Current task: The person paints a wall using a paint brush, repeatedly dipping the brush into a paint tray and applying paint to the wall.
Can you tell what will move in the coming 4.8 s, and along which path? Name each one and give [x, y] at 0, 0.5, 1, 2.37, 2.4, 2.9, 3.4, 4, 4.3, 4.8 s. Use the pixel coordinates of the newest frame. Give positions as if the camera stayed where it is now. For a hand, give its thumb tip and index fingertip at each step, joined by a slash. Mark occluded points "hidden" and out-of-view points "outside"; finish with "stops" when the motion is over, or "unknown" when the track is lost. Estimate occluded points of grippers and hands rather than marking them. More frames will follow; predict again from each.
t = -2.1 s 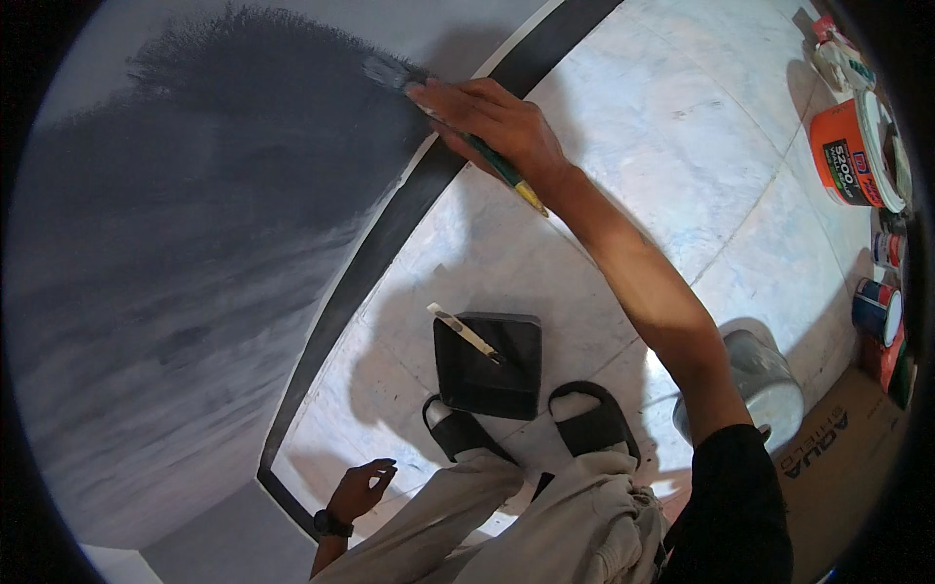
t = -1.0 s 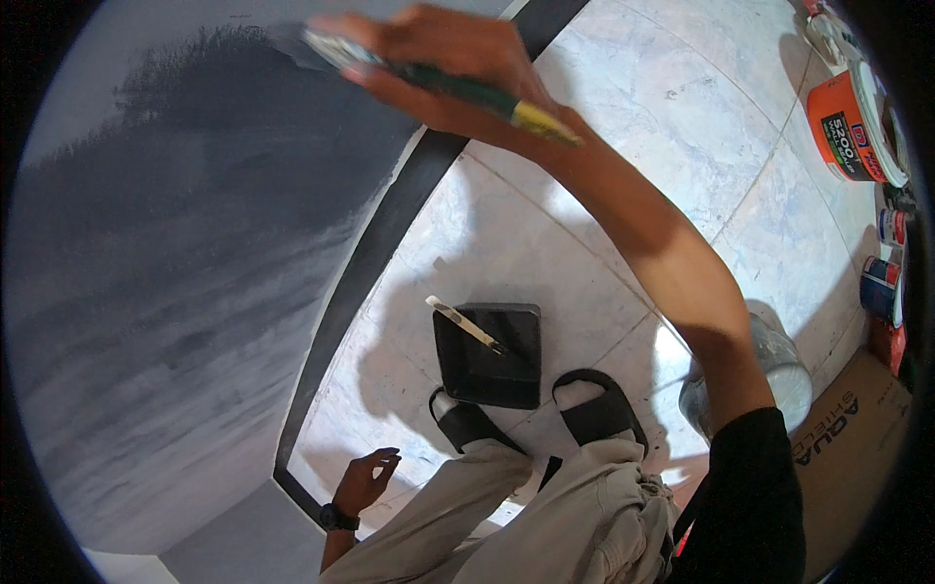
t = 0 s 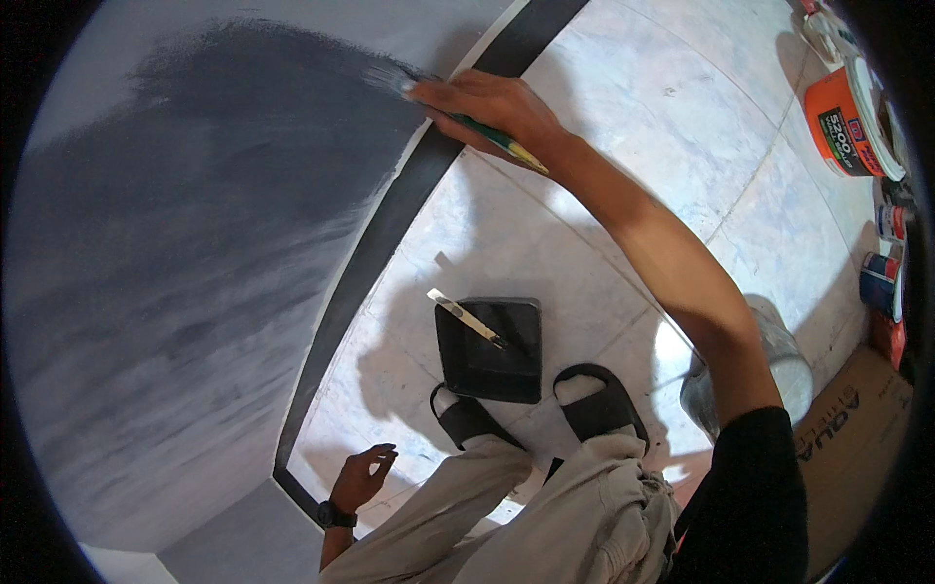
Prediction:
wide paint brush with green and yellow handle: [456, 117] [256, 46] [495, 152] [567, 325] [569, 324] [578, 319] [584, 323] [569, 321] [570, 321] [617, 321]
right hand: [435, 118]/[410, 89] [205, 85]/[168, 63] [458, 146]/[453, 126] [546, 328]/[543, 310] [550, 326]/[547, 308] [559, 320]/[556, 301] [565, 318]/[562, 294] [552, 318]/[552, 295] [554, 319]/[552, 292] [601, 317]/[600, 290]

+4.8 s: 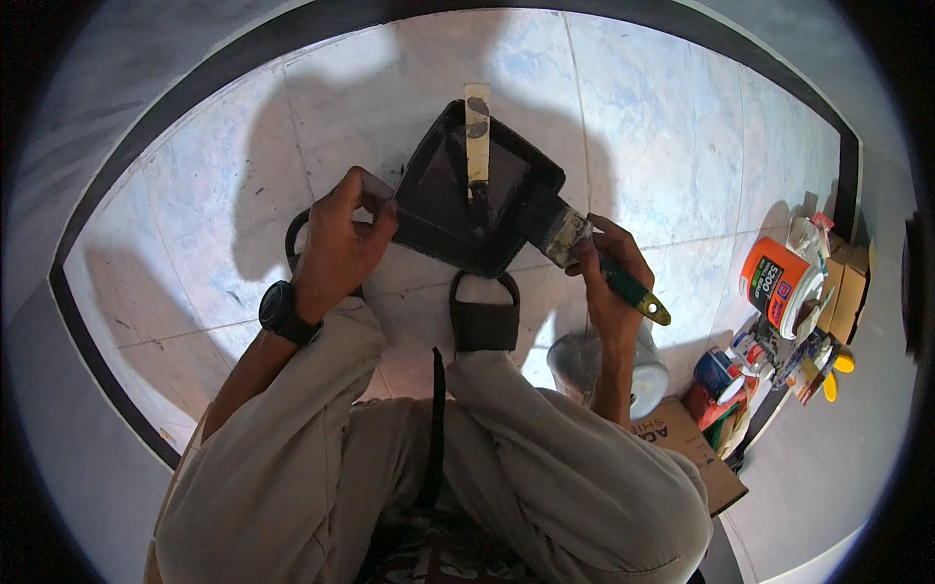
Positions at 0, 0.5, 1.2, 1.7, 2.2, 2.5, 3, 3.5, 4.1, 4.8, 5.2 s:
wide paint brush with green and yellow handle: [592, 255] [613, 265] [547, 289] [626, 242] [844, 196] hidden hidden hidden hidden hidden hidden
black square paint tray: [475, 190] [474, 189] [476, 186] [493, 180] stops
left hand: [391, 207]/[385, 197] [391, 205]/[384, 195] [388, 177]/[382, 174] [364, 177]/[356, 166] unknown
right hand: [583, 243]/[590, 219] [607, 252]/[615, 227] [565, 311]/[532, 293] [639, 243]/[628, 226] [852, 204]/[835, 139] unknown

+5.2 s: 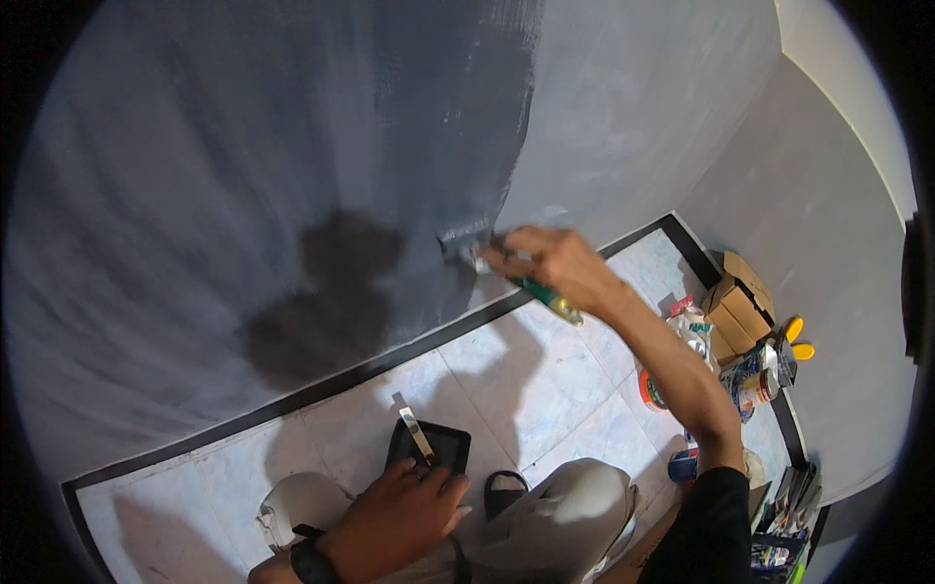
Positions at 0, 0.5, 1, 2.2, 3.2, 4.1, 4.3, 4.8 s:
wide paint brush with green and yellow handle: [508, 272] [553, 90] [615, 16] [576, 73] outside [597, 39] hidden hidden
left hand: [464, 520]/[453, 494] [476, 516]/[475, 486] [469, 512]/[468, 488] [455, 494]/[453, 480] [463, 502]/[463, 477] [475, 494]/[479, 468] [473, 496]/[477, 471] [467, 509]/[472, 481]
right hand: [515, 269]/[487, 253] [563, 82]/[525, 46] [597, 3]/outside [568, 82]/[541, 51] outside [592, 59]/[568, 24] unknown

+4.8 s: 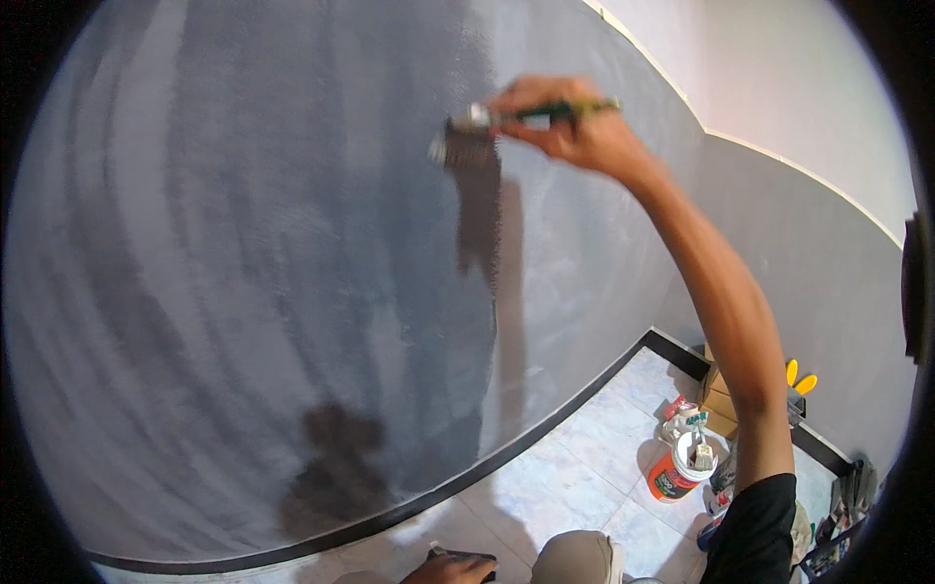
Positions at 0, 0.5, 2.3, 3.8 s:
wide paint brush with green and yellow handle: [514, 115] [525, 250] [501, 90] [492, 386]
right hand: [503, 130]/[493, 114] [524, 269]/[505, 253] [504, 98]/[482, 68] [501, 373]/[475, 367]

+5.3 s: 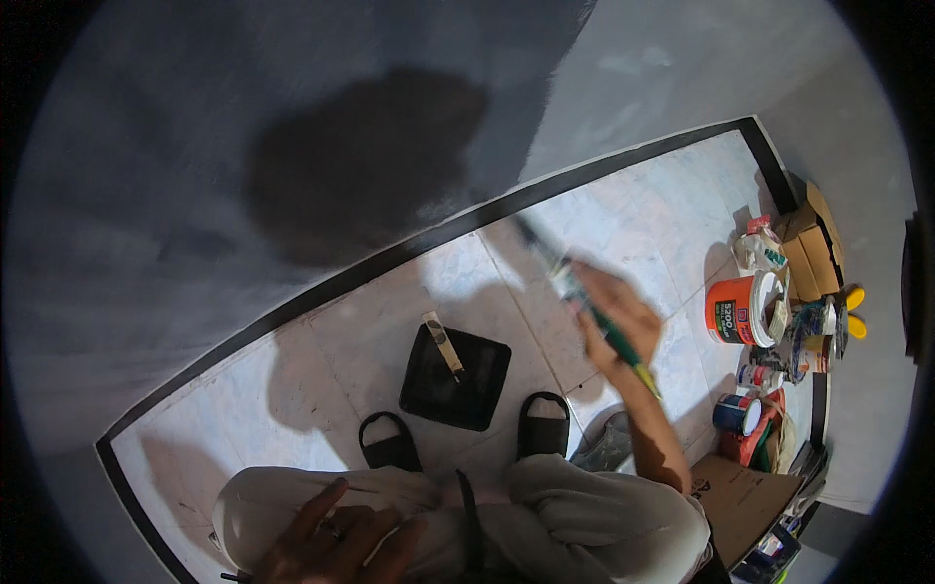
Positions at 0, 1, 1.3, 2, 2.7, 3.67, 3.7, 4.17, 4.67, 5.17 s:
wide paint brush with green and yellow handle: [581, 299] [576, 136] [531, 287] [504, 375] [518, 368] [530, 409] [527, 411] [540, 418] [698, 308] hidden
left hand: [392, 558]/[416, 527] [406, 565]/[409, 535] [396, 567]/[412, 530] [385, 580]/[397, 547] [390, 579]/[400, 546] [391, 577]/[399, 532] [389, 577]/[399, 531] [395, 553]/[401, 519] [456, 450]/[456, 438] [343, 516]/[341, 490]
right hand: [567, 304]/[570, 268] [572, 148]/[551, 112] [537, 302]/[522, 277] [497, 382]/[500, 363] [506, 372]/[513, 363] [546, 414]/[515, 406] [547, 417]/[512, 413] [570, 417]/[535, 427] [719, 308]/[712, 298] unknown

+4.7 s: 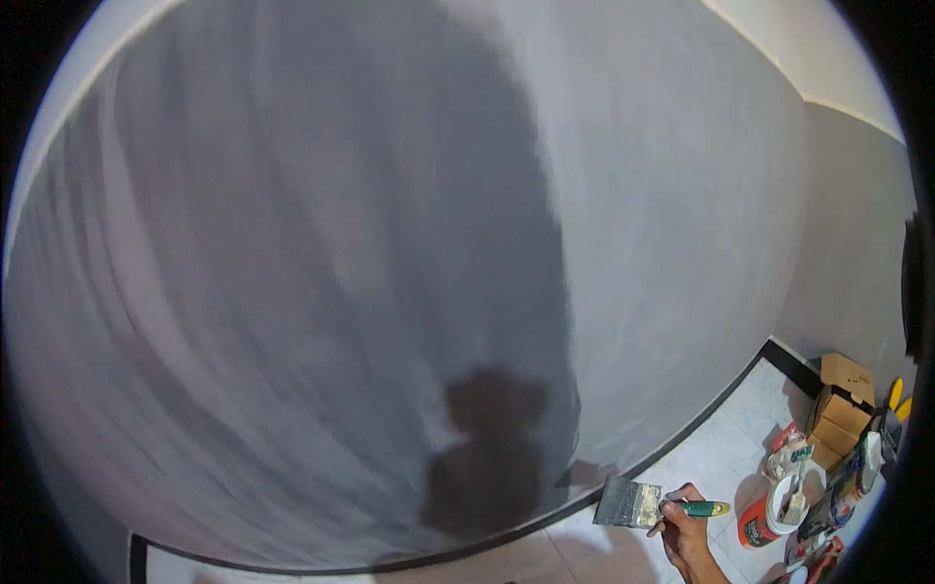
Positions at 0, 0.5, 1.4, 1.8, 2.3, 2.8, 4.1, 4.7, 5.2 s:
wide paint brush with green and yellow handle: [660, 507] [748, 307] [599, 5] [640, 6] outside [652, 75] outside [604, 44] [665, 248]
left hand: outside outside [199, 575]/[210, 582] [180, 571]/[194, 579] [177, 553]/[189, 563] [167, 556]/[179, 565] [156, 558]/[169, 566] stops
right hand: [673, 503]/[672, 499] [752, 297]/[711, 289] outside/[618, 35] outside/[648, 31] outside/[633, 26] [642, 38]/[645, 76] outside [589, 17]/[616, 41] [641, 188]/[655, 200]

